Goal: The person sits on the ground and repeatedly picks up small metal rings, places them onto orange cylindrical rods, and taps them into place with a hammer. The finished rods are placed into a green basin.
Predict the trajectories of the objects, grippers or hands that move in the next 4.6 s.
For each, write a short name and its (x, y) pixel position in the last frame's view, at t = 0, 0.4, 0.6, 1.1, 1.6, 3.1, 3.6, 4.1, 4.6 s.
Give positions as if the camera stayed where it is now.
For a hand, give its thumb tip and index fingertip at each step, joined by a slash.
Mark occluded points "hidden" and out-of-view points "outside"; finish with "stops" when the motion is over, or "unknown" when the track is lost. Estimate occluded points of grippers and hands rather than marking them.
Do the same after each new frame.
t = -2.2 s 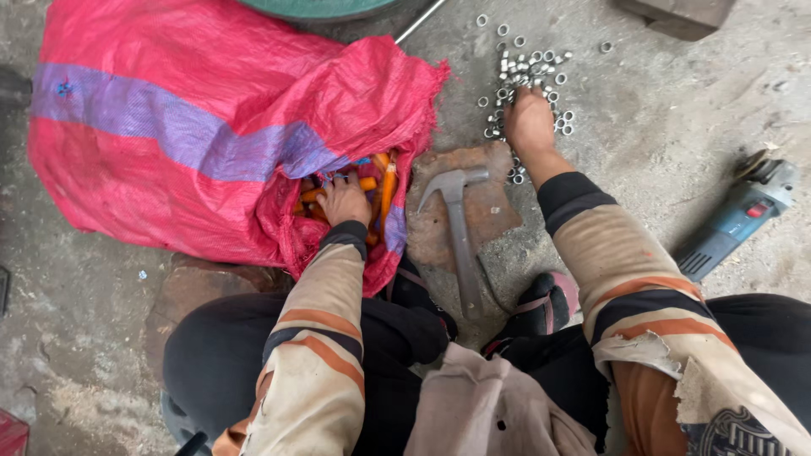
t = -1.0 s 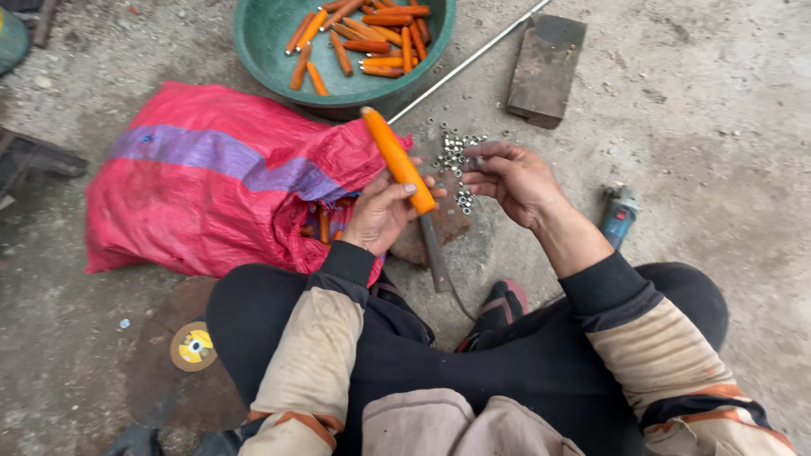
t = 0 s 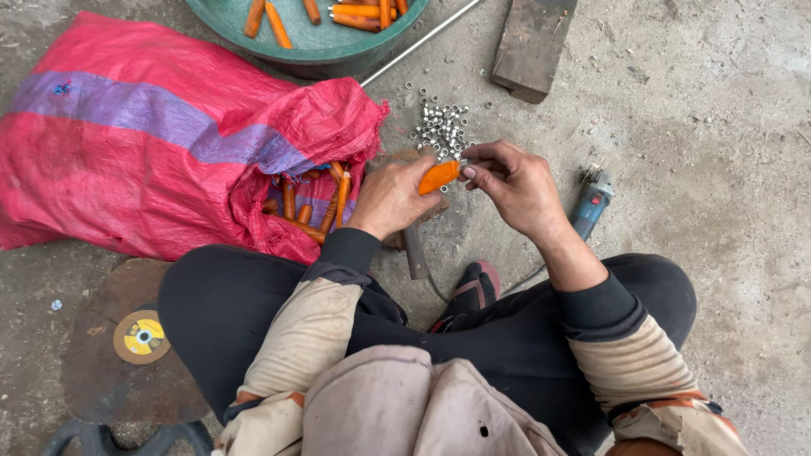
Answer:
claw hammer: (412, 238) (412, 238) (412, 238) (415, 203) (477, 128) (446, 169) (446, 171) (450, 171) (469, 149)
orange rod: (435, 179) (436, 179) (432, 182) (374, 136) (390, 152) (413, 154) (410, 158) (402, 184) (407, 146)
small metal ring: (464, 166) (464, 167) (456, 171) (369, 120) (390, 143) hidden hidden hidden (408, 135)
left hand: (439, 196)/(431, 168) (439, 197)/(432, 170) (438, 199)/(432, 172) (393, 132)/(382, 132) (409, 146)/(398, 149) (423, 157)/(414, 150) (422, 155)/(414, 148) (421, 155)/(391, 127) (426, 147)/(415, 139)
right hand: (468, 171)/(466, 153) (466, 171)/(465, 157) (457, 174)/(461, 164) (405, 235)/(427, 193) (464, 163)/(476, 167) (434, 198)/(459, 195) (437, 200)/(464, 192) (441, 194)/(466, 192) (452, 177)/(474, 178)

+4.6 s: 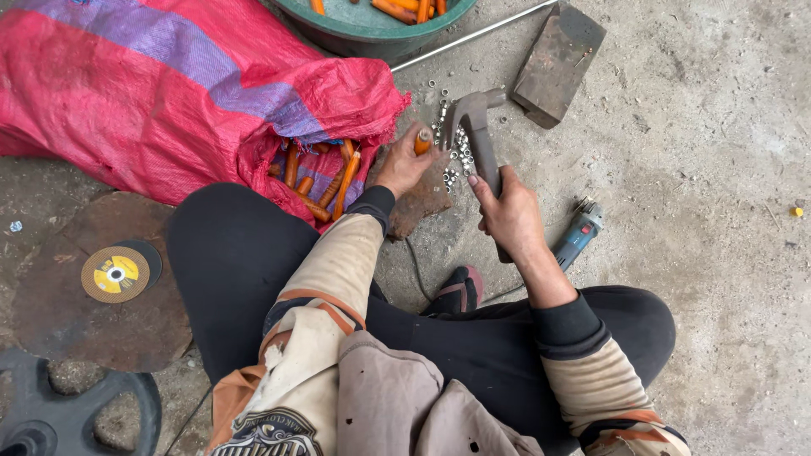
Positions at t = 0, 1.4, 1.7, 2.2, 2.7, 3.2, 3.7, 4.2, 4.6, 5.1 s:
claw hammer: (483, 158) (498, 165) (507, 167) (474, 168) (457, 187) (463, 184) (454, 192) (423, 223) stops
orange rod: (422, 144) (421, 153) (429, 146) (423, 154) (427, 166) (422, 155) (422, 161) (388, 159) hidden hidden
small metal ring: (424, 134) (430, 103) (437, 97) hidden hidden hidden (426, 112) hidden hidden hidden
left hand: (440, 149)/(430, 140) (441, 135)/(423, 120) (441, 123)/(440, 113) (446, 156)/(442, 141) (441, 164)/(435, 151) (433, 151)/(430, 128) (442, 126)/(431, 119) (360, 141)/(363, 141) (387, 71)/(394, 84) (305, 175)/(298, 168)
right hand: (469, 178)/(487, 185) (490, 161)/(484, 179) (500, 161)/(495, 183) (459, 181)/(478, 188) (447, 200)/(471, 201) (454, 193)/(467, 204) (443, 193)/(459, 207) (425, 203)/(438, 196) (450, 201)/(461, 195) (465, 179)/(465, 180)

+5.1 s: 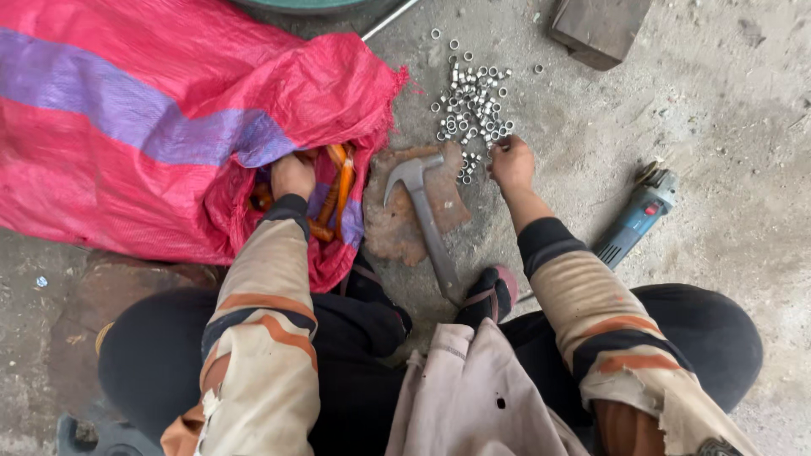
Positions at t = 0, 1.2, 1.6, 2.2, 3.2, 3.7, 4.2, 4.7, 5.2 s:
claw hammer: (427, 220) (427, 220) (427, 220) (427, 220) (427, 220) (427, 220) (427, 220) (516, 212) (493, 259)
orange rod: hidden (391, 174) (471, 240) (448, 227) (471, 240) (475, 256) (449, 189) (417, 157) (436, 160)
small metal ring: (498, 144) (526, 97) (554, 238) (503, 235) (533, 236) (532, 284) (462, 165) (417, 144) hidden
left hand: (304, 161)/(295, 151) (405, 178)/(411, 163) (479, 269)/(468, 221) (488, 246)/(481, 226) (495, 285)/(489, 229) (483, 295)/(461, 251) (473, 206)/(462, 157) (452, 158)/(436, 159) (473, 179)/(472, 160)
right hand: (494, 148)/(495, 146) (533, 101)/(536, 90) (563, 254)/(570, 216) (511, 251)/(509, 219) (527, 252)/(541, 223) (525, 298)/(535, 273) (461, 208)/(483, 180) (504, 199)/(516, 201) (485, 271)/(518, 255)

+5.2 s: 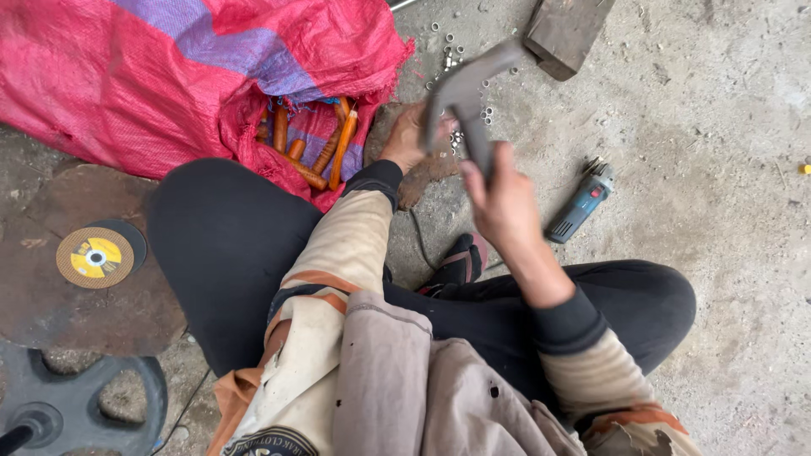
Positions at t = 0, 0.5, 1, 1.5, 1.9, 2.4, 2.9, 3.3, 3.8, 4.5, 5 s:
claw hammer: (476, 137) (486, 140) (503, 140) (502, 136) (514, 137) (508, 145) (479, 135) (484, 125) (494, 139) (467, 165) (503, 139)
orange rod: (418, 108) (429, 119) (433, 118) (434, 112) (427, 119) (429, 104) (427, 106) (425, 107) (423, 109) (421, 103) (422, 114)
small metal ring: hidden hidden hidden hidden (442, 71) (431, 96) (430, 87) (430, 80) (429, 71) (422, 52) (424, 105)
left hand: (447, 131)/(446, 116) (452, 128)/(450, 115) (451, 125)/(449, 107) (455, 121)/(452, 104) (450, 106)/(427, 86) (450, 108)/(443, 112) (450, 115)/(453, 100) (452, 114)/(450, 109) (443, 99)/(420, 75) (442, 82)/(435, 76) (448, 119)/(435, 118)
right hand: (465, 164)/(490, 156) (472, 161)/(498, 159) (481, 156)/(509, 157) (477, 153)/(508, 155) (493, 147)/(506, 158) (481, 149)/(498, 166) (460, 153)/(489, 153) (470, 157)/(499, 156) (477, 141)/(483, 159) (451, 143)/(452, 163) (480, 140)/(494, 157)

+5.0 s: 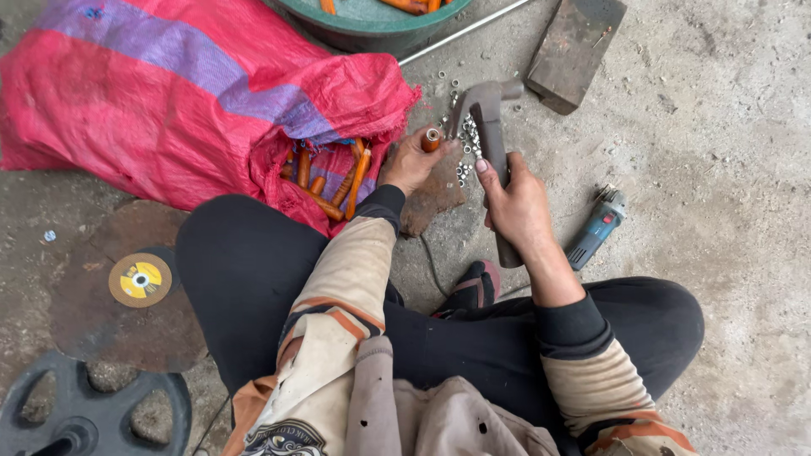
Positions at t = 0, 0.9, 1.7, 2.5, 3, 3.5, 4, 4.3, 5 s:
claw hammer: (494, 158) (460, 173) (487, 167) (444, 195) (428, 206) (424, 234) stops
orange rod: (431, 142) hidden (424, 155) (441, 150) (397, 164) (370, 29) (390, 32) stops
small metal ring: (432, 134) hidden hidden (443, 84) (358, 139) (319, 33) (357, 34) hidden hidden
left hand: (454, 145)/(443, 145) (447, 153)/(449, 141) (451, 136)/(433, 111) (442, 107)/(448, 74) (361, 126)/(373, 133) (335, 29)/(333, 35) (356, 160)/(362, 175) (319, 229)/(306, 216) (362, 144)/(355, 132)
right hand: (477, 161)/(494, 176) (454, 189)/(481, 189) (477, 168)/(486, 179) (426, 191)/(443, 198) (415, 202)/(435, 204) (466, 174)/(466, 182) (460, 183)/(463, 179) (439, 191)/(440, 179) (471, 110)/(471, 100)

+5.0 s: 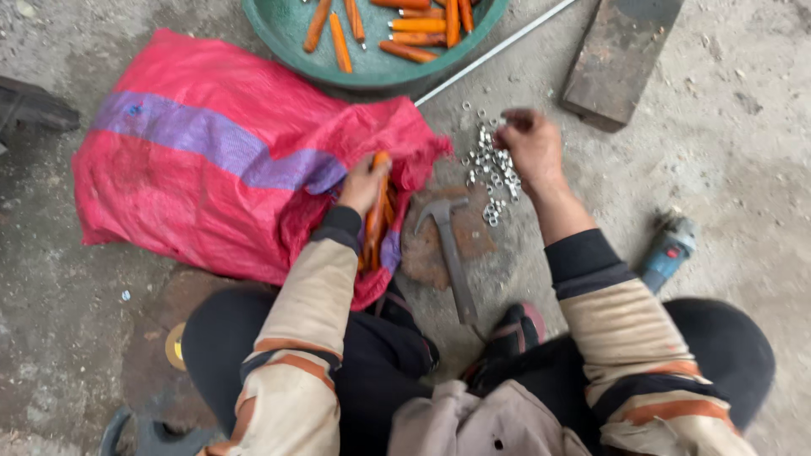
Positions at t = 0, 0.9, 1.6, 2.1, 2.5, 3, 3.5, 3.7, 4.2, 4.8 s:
claw hammer: (451, 253) (451, 253) (451, 253) (451, 253) (457, 230) (523, 207) (495, 242) (509, 230) (514, 220) (507, 217)
orange rod: (376, 203) (452, 199) (458, 205) (490, 209) (422, 187) (442, 176) (454, 180) (459, 181) (469, 184) hidden
small metal ring: (502, 123) (504, 247) (507, 234) (512, 182) (422, 178) (440, 168) hidden hidden hidden hidden
left hand: (392, 165)/(385, 151) (406, 174)/(431, 174) (412, 183)/(438, 182) (488, 231)/(480, 180) (447, 181)/(434, 188) (467, 170)/(454, 181) (482, 190)/(476, 166) (491, 186)/(485, 172) (493, 187)/(485, 176) (492, 188)/(485, 169)
right hand: (501, 124)/(503, 112) (501, 256)/(513, 240) (496, 253)/(522, 226) (486, 221)/(500, 203) (453, 254)/(480, 220) (507, 209)/(521, 216) (485, 261)/(517, 260) (511, 261)/(540, 262) (510, 258)/(540, 253) (496, 252)/(530, 247)

